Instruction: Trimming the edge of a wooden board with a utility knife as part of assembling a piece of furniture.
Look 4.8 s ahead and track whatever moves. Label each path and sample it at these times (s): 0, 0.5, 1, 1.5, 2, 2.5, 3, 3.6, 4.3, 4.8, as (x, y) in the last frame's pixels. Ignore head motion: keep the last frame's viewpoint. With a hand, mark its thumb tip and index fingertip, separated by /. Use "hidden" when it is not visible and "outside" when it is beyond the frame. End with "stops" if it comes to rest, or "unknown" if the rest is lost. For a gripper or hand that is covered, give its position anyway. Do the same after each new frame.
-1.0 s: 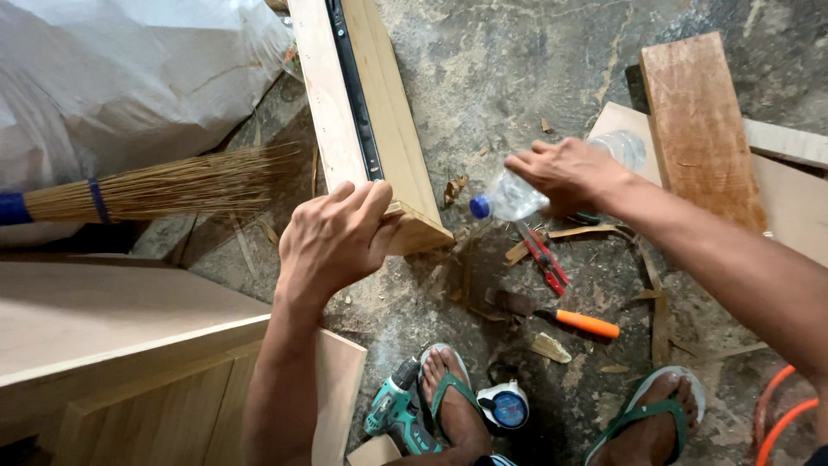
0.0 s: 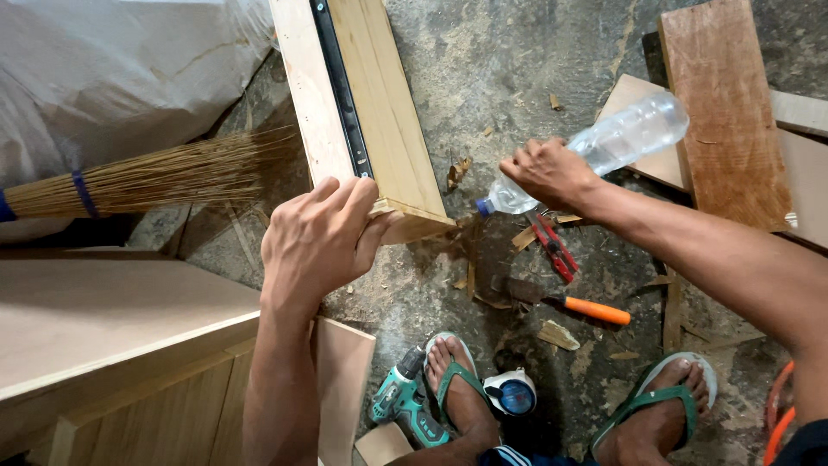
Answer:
clear plastic bottle with blue cap: (595, 150) (567, 100) (527, 75) (533, 85) stops
light wooden drawer with black slide rails: (356, 106) (359, 101) (357, 96) (355, 89) (363, 74) (388, 54) (389, 49) (389, 50) (390, 60) (331, 96)
red utility knife: (554, 249) (554, 249) (554, 249) (550, 237) (528, 225) (480, 234) (476, 231) (481, 229) (480, 228) (542, 222)
left hand: (393, 217)/(364, 215) (390, 212)/(361, 215) (394, 211)/(362, 212) (396, 210)/(364, 213) (392, 208)/(360, 213) (408, 197)/(369, 209) (415, 189)/(380, 207) (407, 193)/(373, 207) (402, 193)/(363, 209) (288, 231)/(265, 232)
right hand: (547, 180)/(526, 168) (555, 134)/(560, 62) (508, 108)/(551, 30) (540, 232)/(562, 220) (510, 247)/(523, 229) (476, 252)/(474, 241) (470, 246)/(470, 255) (476, 249)/(475, 258) (477, 244)/(473, 256) (521, 229)/(514, 235)

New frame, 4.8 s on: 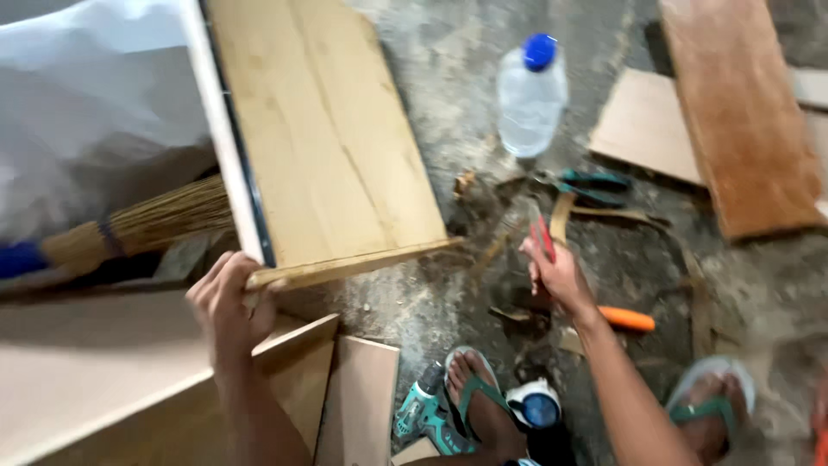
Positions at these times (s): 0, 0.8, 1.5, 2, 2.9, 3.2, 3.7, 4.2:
light wooden drawer with black slide rails: (317, 140) (304, 192) (317, 196) (336, 184) (363, 159) (360, 159) (361, 162) (354, 166)
red utility knife: (545, 237) (424, 215) (466, 215) (497, 223) (498, 244) (497, 238) (499, 240) (493, 235)
left hand: (284, 281)/(264, 281) (226, 336)/(245, 337) (372, 326)/(345, 312) (428, 259)/(433, 240) (439, 259)/(427, 253) stops
right hand: (526, 242)/(521, 248) (448, 203)/(444, 183) (491, 209)/(495, 206) (514, 216)/(505, 229) (491, 264)/(498, 260) (491, 259)/(496, 267) (493, 265)/(506, 258) (496, 255)/(504, 244)

